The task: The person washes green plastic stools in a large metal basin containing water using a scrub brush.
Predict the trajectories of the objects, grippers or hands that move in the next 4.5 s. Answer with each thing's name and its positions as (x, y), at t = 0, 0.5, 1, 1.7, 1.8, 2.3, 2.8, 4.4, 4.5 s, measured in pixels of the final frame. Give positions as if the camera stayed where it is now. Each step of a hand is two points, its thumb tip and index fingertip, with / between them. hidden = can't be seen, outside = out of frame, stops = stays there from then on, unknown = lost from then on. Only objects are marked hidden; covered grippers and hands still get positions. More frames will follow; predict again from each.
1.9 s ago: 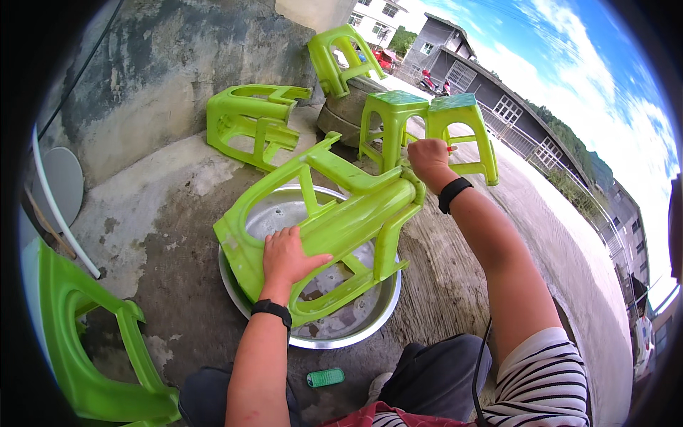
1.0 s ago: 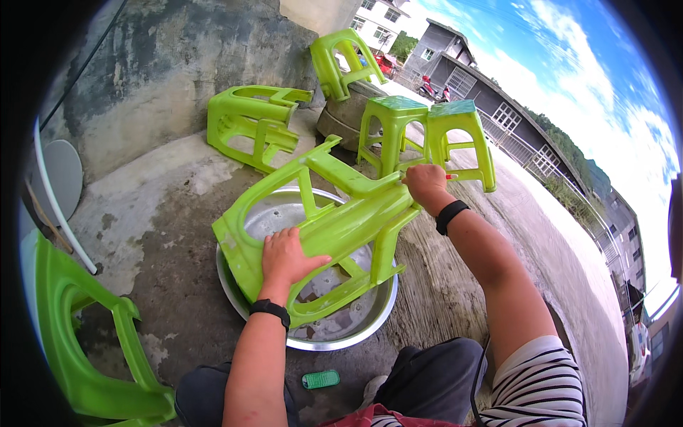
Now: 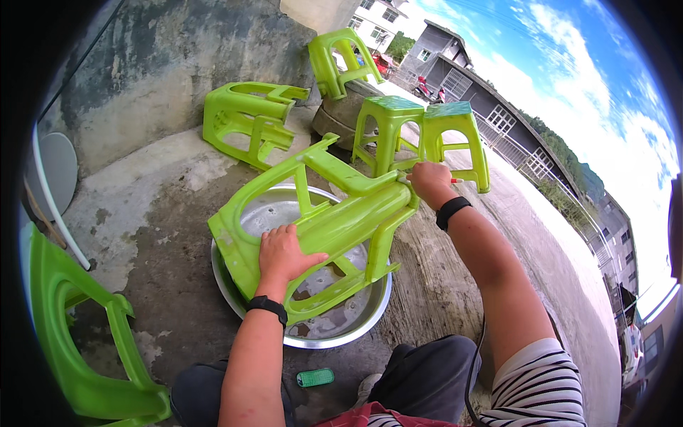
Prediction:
red and white toothbrush: (429, 179) (441, 197) (423, 220) (425, 205) (421, 192) (425, 218) (422, 218) (429, 188) (426, 188)
right hand: (413, 179)/(420, 179) (420, 193)/(434, 197) (419, 211)/(425, 224) (422, 202)/(426, 216) (421, 190)/(425, 205) (424, 217)/(421, 232) (421, 218)/(416, 231) (414, 183)/(410, 183) (412, 185)/(409, 185)

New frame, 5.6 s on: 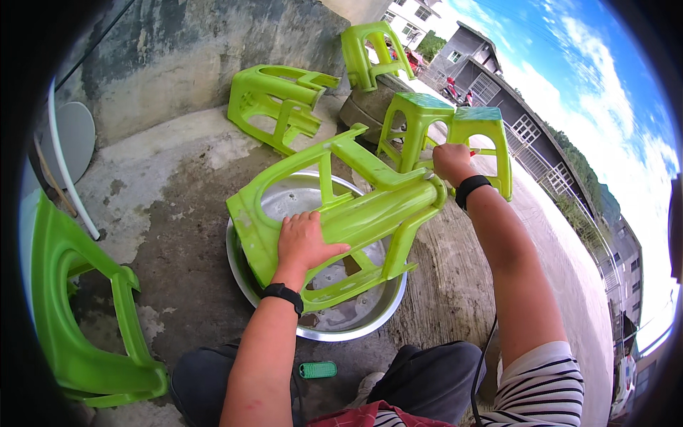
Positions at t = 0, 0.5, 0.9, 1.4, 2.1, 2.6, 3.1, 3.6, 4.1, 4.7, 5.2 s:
red and white toothbrush: (451, 160) (456, 167) (465, 166) (445, 188) (442, 184) (430, 196) (423, 197) (432, 194) (430, 192) (419, 197) (414, 171)
right hand: (441, 162)/(444, 164) (441, 168)/(442, 171) (445, 157)/(447, 160) (437, 191)/(427, 173) (436, 184)/(427, 170) (433, 202)/(426, 181) (422, 202)/(418, 183) (426, 194)/(426, 181) (421, 190)/(421, 193) (408, 202)/(408, 200) (403, 170)/(387, 164)

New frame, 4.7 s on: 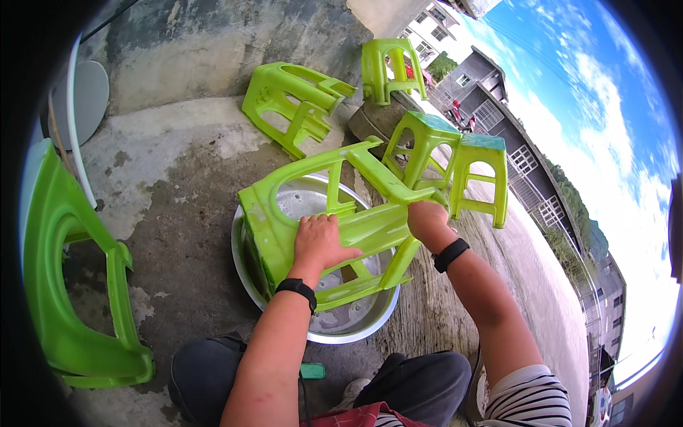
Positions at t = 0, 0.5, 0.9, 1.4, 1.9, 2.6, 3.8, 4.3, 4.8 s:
red and white toothbrush: (428, 216) (427, 190) (441, 199) (433, 201) (444, 208) (427, 218) (423, 201) (428, 205) (422, 215)
right hand: (418, 219)/(417, 218) (416, 189)/(402, 181) (434, 198)/(416, 191) (422, 201)/(408, 193) (433, 210)/(416, 205) (413, 216)/(400, 200) (418, 200)/(400, 182) (422, 204)/(405, 186) (415, 211)/(398, 194)

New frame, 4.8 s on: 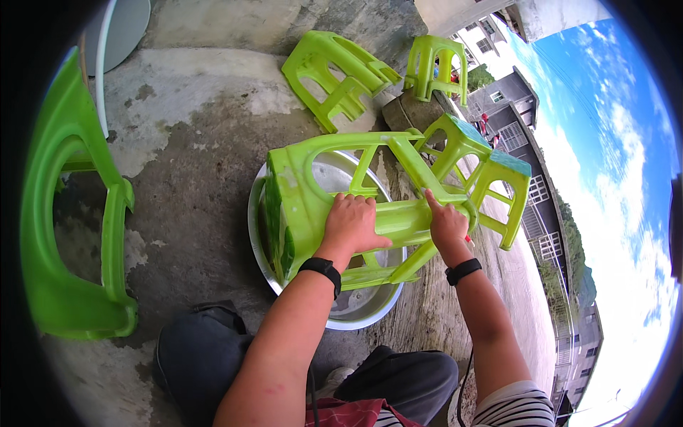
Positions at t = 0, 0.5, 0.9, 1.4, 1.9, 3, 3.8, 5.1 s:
green plastic stool: (365, 213) (363, 210) (362, 211) (376, 215) (382, 219) (398, 223) (384, 217) (385, 218)
red and white toothbrush: (447, 217) (442, 208) (460, 227) (415, 299) (334, 352) stops
green scrub brush: (306, 350) (306, 350) (306, 350) (306, 350) (306, 350) (354, 305) (476, 222) (424, 247)
left hand: (383, 243)/(365, 209) (384, 242)/(364, 208) (384, 243)/(363, 209) (376, 241)/(357, 204) (373, 242)/(358, 199) (363, 240)/(350, 200) (362, 239)/(350, 199) (360, 235)/(347, 199)
right hand: (440, 211)/(427, 189) (435, 202)/(422, 181) (460, 232)/(449, 208) (407, 303)/(410, 301) (327, 347)/(332, 343) (338, 292)/(341, 291) (450, 230)/(468, 215) (397, 251)/(413, 234)

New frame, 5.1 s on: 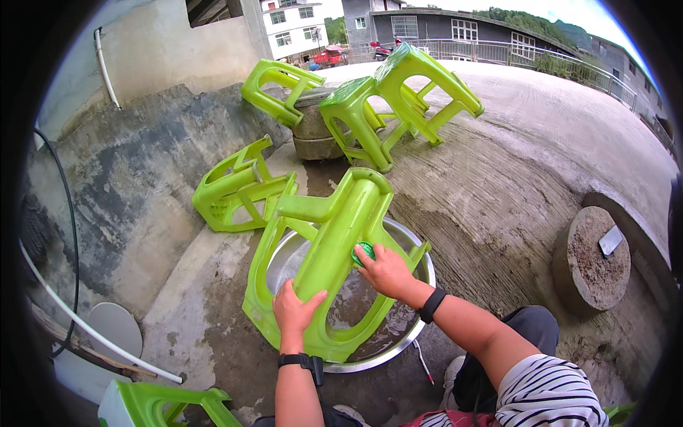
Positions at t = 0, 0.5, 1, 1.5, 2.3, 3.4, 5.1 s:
green plastic stool: (331, 262) (329, 264) (326, 265) (336, 260) (324, 262) (323, 268) (321, 271)
green scrub brush: (364, 254) (391, 213) (360, 239) (353, 259) (364, 197) (344, 217) (352, 196)
left hand: (325, 294)/(296, 283) (329, 294)/(298, 282) (329, 293)/(299, 283) (326, 294)/(296, 281) (328, 294)/(298, 282) (326, 295)/(297, 284) (294, 296)/(289, 286)
right hand: (363, 271)/(358, 248) (389, 223)/(393, 180) (361, 251)/(351, 240) (352, 264)/(345, 255) (359, 208)/(375, 182) (346, 231)/(353, 203) (348, 218)/(342, 200)

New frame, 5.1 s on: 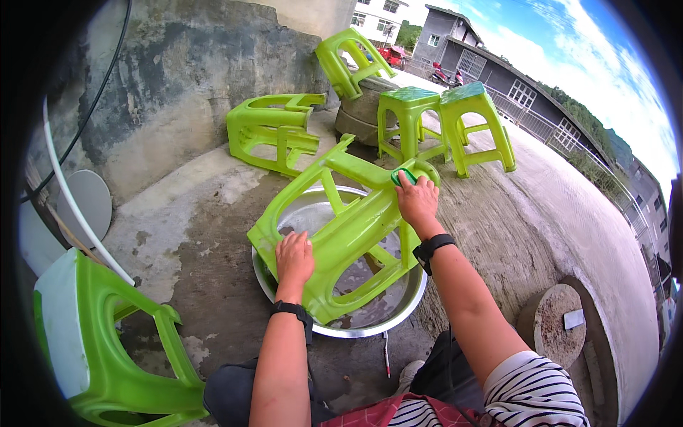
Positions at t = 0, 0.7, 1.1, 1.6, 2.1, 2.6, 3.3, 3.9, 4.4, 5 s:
green plastic stool: (345, 230) (350, 230) (353, 225) (356, 224) (359, 226) (350, 230) (346, 230) (356, 226) (350, 228) (349, 223)
green scrub brush: (403, 178) (370, 237) (384, 222) (343, 259) (392, 310) (402, 285) (424, 224) (409, 273) (350, 271) hidden
left hand: (310, 241)/(307, 231) (308, 241)/(304, 238) (302, 242)/(296, 239) (301, 240)/(296, 238) (300, 243)/(297, 240) (303, 245)/(299, 241) (300, 248)/(296, 244) (310, 242)/(306, 239) (304, 247)/(300, 243) (305, 253)/(301, 247)
right hand: (393, 194)/(395, 177) (354, 248)/(380, 227) (367, 228)/(391, 218) (341, 267)/(358, 249) (385, 311)/(386, 305) (368, 317)/(365, 308) (415, 237)/(430, 211) (408, 272)/(418, 266) (383, 285)/(387, 284) (337, 289)/(338, 283)

